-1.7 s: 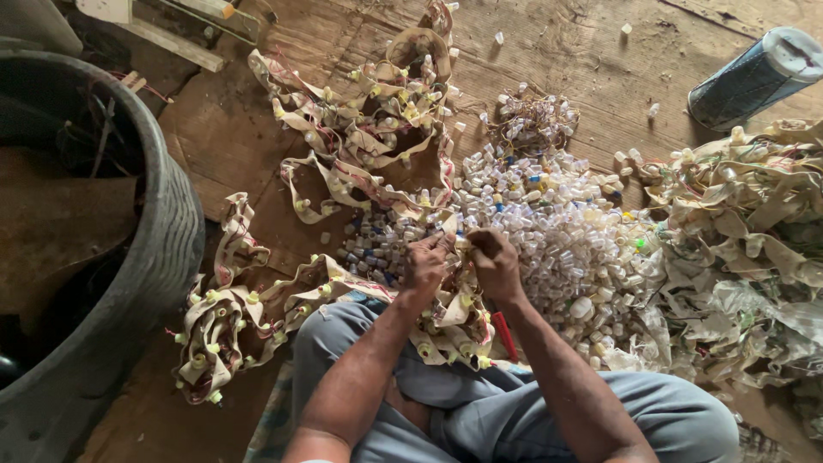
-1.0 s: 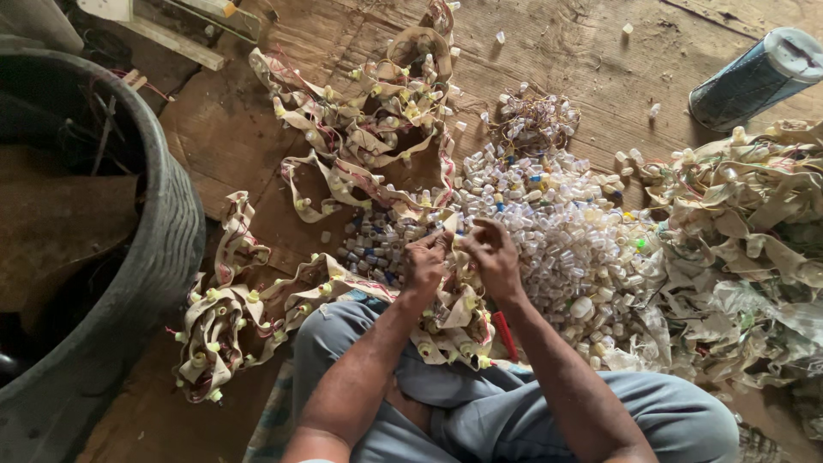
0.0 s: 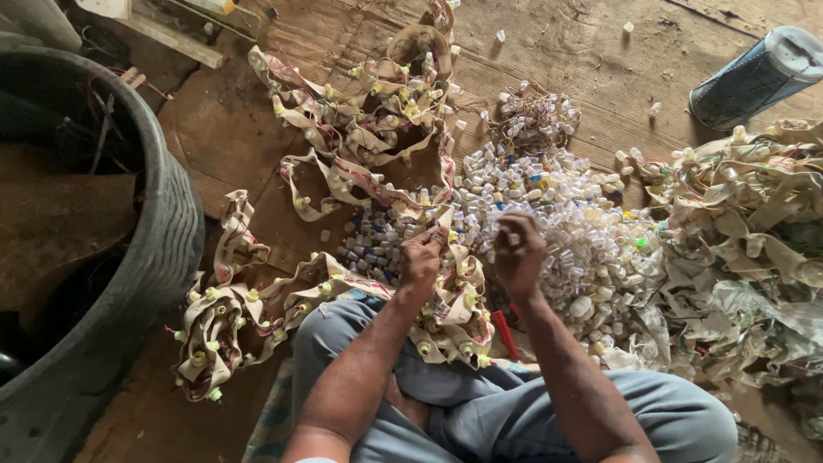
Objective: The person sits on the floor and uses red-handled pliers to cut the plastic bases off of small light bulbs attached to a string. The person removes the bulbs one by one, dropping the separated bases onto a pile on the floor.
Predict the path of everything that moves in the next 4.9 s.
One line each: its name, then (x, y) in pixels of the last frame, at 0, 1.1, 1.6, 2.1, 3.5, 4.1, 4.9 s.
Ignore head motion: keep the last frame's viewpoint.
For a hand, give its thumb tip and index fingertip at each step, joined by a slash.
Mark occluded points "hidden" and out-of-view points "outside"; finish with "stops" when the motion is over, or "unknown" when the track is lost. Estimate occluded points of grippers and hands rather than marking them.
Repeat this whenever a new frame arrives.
red-handled pliers: (505, 328) (505, 328) (505, 328) (505, 328) (504, 328) (527, 282) (483, 292)
beige fabric light string with bulb sockets: (450, 250) (445, 278) (485, 228) (440, 251) (415, 265) (411, 256) (409, 251)
left hand: (443, 231)/(442, 231) (421, 254)/(419, 251) (413, 251)/(412, 260) (430, 265)/(410, 256) (398, 236)/(411, 236) (393, 243)/(396, 225) (393, 228)/(406, 245)
right hand: (499, 231)/(499, 219) (475, 297)/(463, 268) (520, 141)/(502, 150) (476, 217)/(474, 224) (494, 312)/(513, 303) (516, 292)/(512, 297) (481, 338)/(469, 318)

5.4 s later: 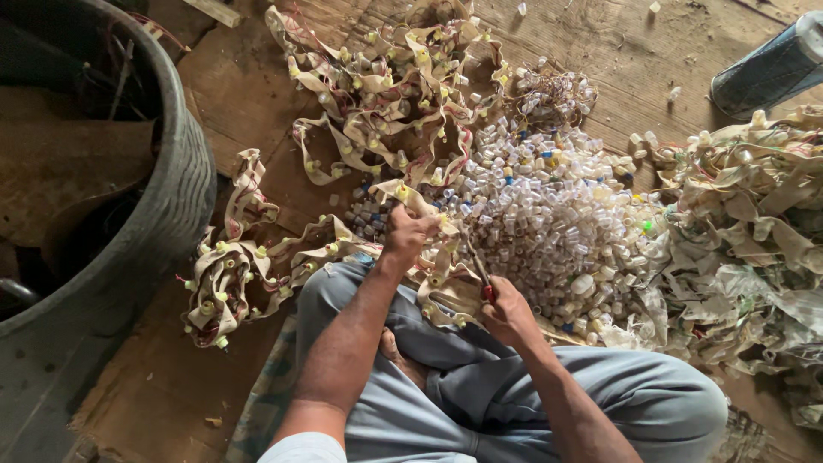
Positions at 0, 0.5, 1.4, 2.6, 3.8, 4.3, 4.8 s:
red-handled pliers: (478, 266) (476, 260) (483, 256) (481, 264) (499, 284) (499, 268) (487, 263)
beige fabric light string with bulb sockets: (424, 213) (430, 209) (432, 218) (444, 246) (444, 248) (404, 236) (424, 242)
left hand: (438, 218)/(429, 214) (444, 218)/(426, 198) (447, 222)/(427, 226) (452, 227)/(452, 223) (448, 211)/(446, 202) (377, 224)/(370, 220) (413, 236)/(421, 244)
right hand: (489, 307)/(486, 291) (487, 295)/(486, 279) (493, 285)/(495, 273) (490, 291)/(495, 281) (491, 269)/(489, 290) (503, 261)/(490, 263) (483, 263)/(474, 267)

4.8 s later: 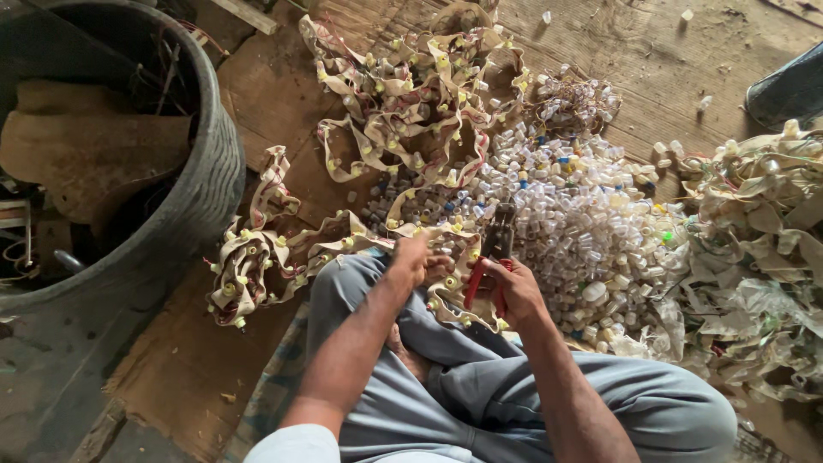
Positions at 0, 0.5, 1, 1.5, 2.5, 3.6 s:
red-handled pliers: (492, 260) (494, 259) (494, 241) (474, 257) stops
beige fabric light string with bulb sockets: (435, 238) (437, 208) (438, 204) (444, 209) (447, 208) (434, 212)
left hand: (425, 232)/(432, 241) (431, 202)/(429, 208) (444, 194)/(437, 203) (452, 203)/(443, 206) (450, 203)/(448, 209) (434, 203)/(439, 212)
right hand: (489, 260)/(480, 263) (489, 276)/(482, 268) (493, 278)/(483, 262) (481, 280)/(472, 275) (467, 271)/(468, 267) (481, 276)/(472, 264)

